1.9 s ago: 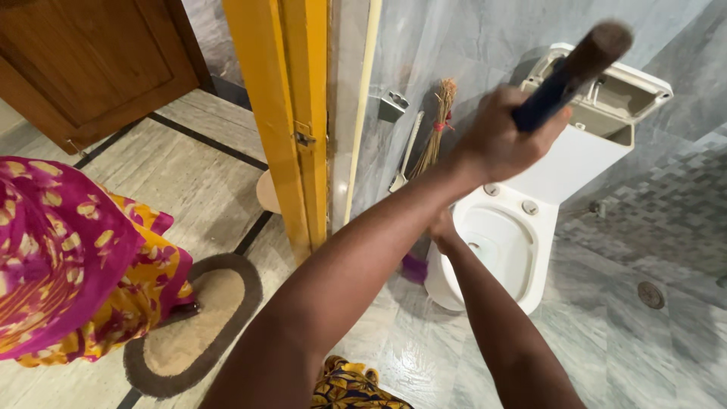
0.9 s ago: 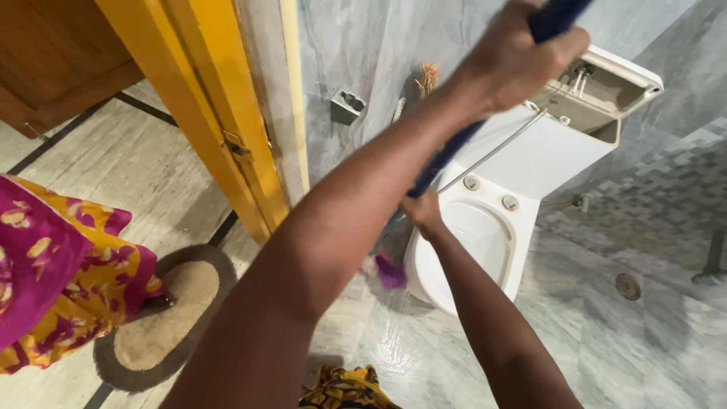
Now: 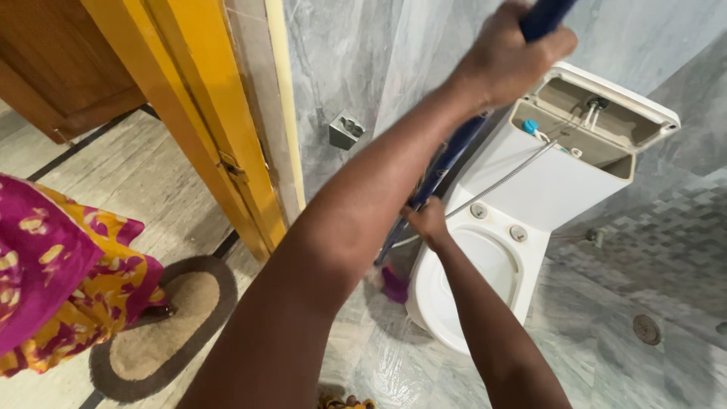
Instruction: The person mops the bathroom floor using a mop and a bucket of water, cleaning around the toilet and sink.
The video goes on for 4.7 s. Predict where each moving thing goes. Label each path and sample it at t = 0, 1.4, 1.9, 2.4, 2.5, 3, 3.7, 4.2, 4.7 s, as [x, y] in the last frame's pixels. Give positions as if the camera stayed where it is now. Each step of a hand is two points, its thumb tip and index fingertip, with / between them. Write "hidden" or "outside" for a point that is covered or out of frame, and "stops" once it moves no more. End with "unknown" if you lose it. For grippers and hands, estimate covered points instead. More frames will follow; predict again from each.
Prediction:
blue-handled mop with purple head: [423, 193] [396, 201] [388, 223] [354, 287] [356, 294] [371, 312] [395, 308] [377, 326] [398, 301]
right hand: [399, 207]/[403, 205] [370, 211]/[379, 225] [364, 222]/[375, 235] [332, 281]/[345, 286] [338, 280]/[339, 268] [342, 290]/[339, 269] [355, 285]/[351, 269] [343, 324]/[356, 326] [362, 289]/[364, 284]

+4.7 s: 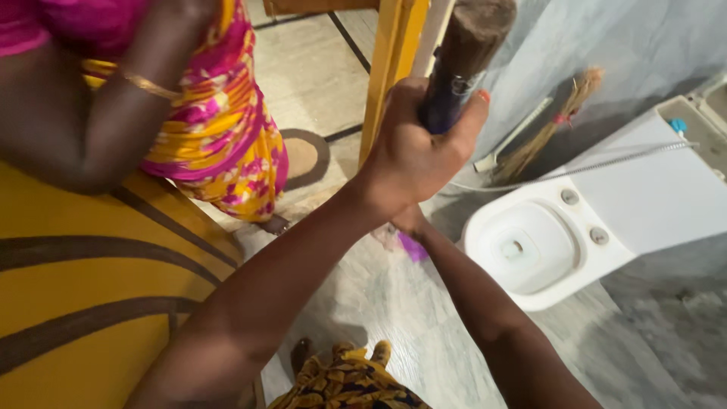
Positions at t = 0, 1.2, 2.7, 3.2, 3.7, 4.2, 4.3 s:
blue-handled mop with purple head: [403, 204] [318, 237] [368, 187] [289, 206] [374, 191] [349, 223] [353, 219]
left hand: [482, 107]/[459, 144] [325, 132]/[316, 161] [376, 107]/[343, 132] [178, 84]/[163, 125] [356, 130]/[331, 155] [284, 115]/[260, 144] [292, 111]/[267, 140]
right hand: [374, 206]/[377, 204] [298, 241]/[298, 219] [362, 199]/[372, 208] [299, 229]/[304, 231] [376, 201]/[377, 199] [359, 245]/[364, 247] [362, 242]/[367, 243]

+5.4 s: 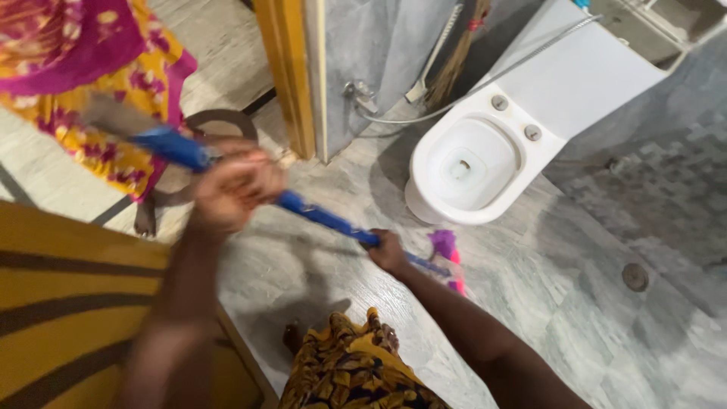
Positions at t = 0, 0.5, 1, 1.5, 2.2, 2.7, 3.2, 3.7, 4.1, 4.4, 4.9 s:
blue-handled mop with purple head: [352, 232] [392, 240] [350, 243] [479, 275] [450, 252] [511, 291] [501, 282] [511, 291] [488, 263] [508, 279] [598, 311]
left hand: [252, 164]/[233, 186] [331, 196]/[315, 224] [209, 184]/[194, 242] [489, 271]/[463, 283] [472, 190]/[422, 208] [558, 295]/[524, 295] [616, 238]/[566, 262] [564, 287]/[526, 288] [570, 203]/[528, 212] [580, 244]/[527, 241] outside/[706, 309]
right hand: [360, 241]/[362, 242] [400, 246]/[401, 241] [349, 255]/[351, 259] [468, 271]/[473, 275] [425, 264]/[423, 255] [488, 282]/[494, 291] [457, 284]/[451, 280] [489, 295]/[489, 293] [453, 275]/[455, 276] [477, 290]/[479, 287] [540, 312]/[541, 309]

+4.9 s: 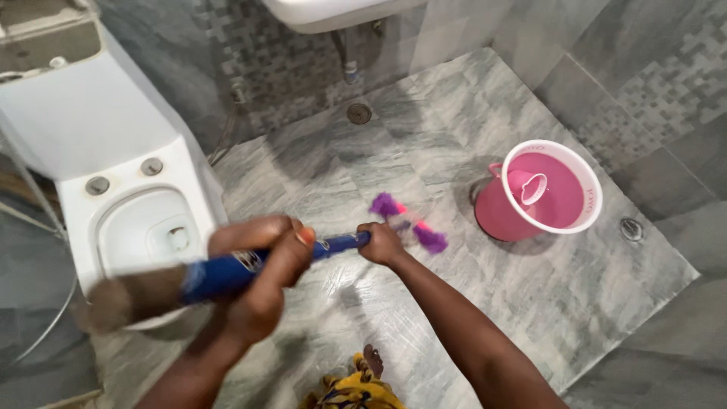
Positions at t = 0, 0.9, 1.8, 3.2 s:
blue-handled mop with purple head: [346, 241] [410, 136] [462, 62] [537, 20]
left hand: [303, 233]/[293, 276] [403, 79]/[394, 104] outside outside
right hand: [362, 242]/[360, 239] [399, 158]/[408, 163] [432, 108]/[435, 104] [493, 72]/[497, 81]

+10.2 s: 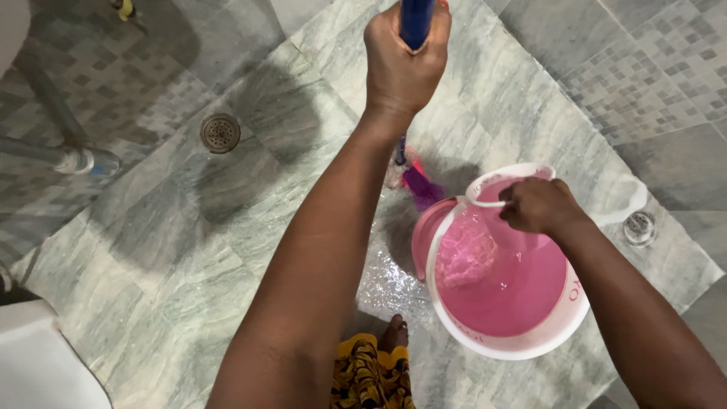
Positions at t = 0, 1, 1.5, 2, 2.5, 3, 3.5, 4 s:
blue-handled mop with purple head: [406, 114] hidden hidden [430, 117] [382, 112] [383, 117] [387, 128] [392, 128]
pink plastic mug with white rim: [505, 199] [517, 285] [519, 289] [519, 272] [485, 229] [457, 194] [462, 197] [496, 234]
right hand: [507, 217]/[504, 208] [521, 310]/[519, 304] [520, 299]/[510, 293] [532, 308]/[520, 297] [491, 251]/[489, 245] [452, 209]/[447, 196] [449, 216]/[447, 203] [496, 255]/[492, 240]

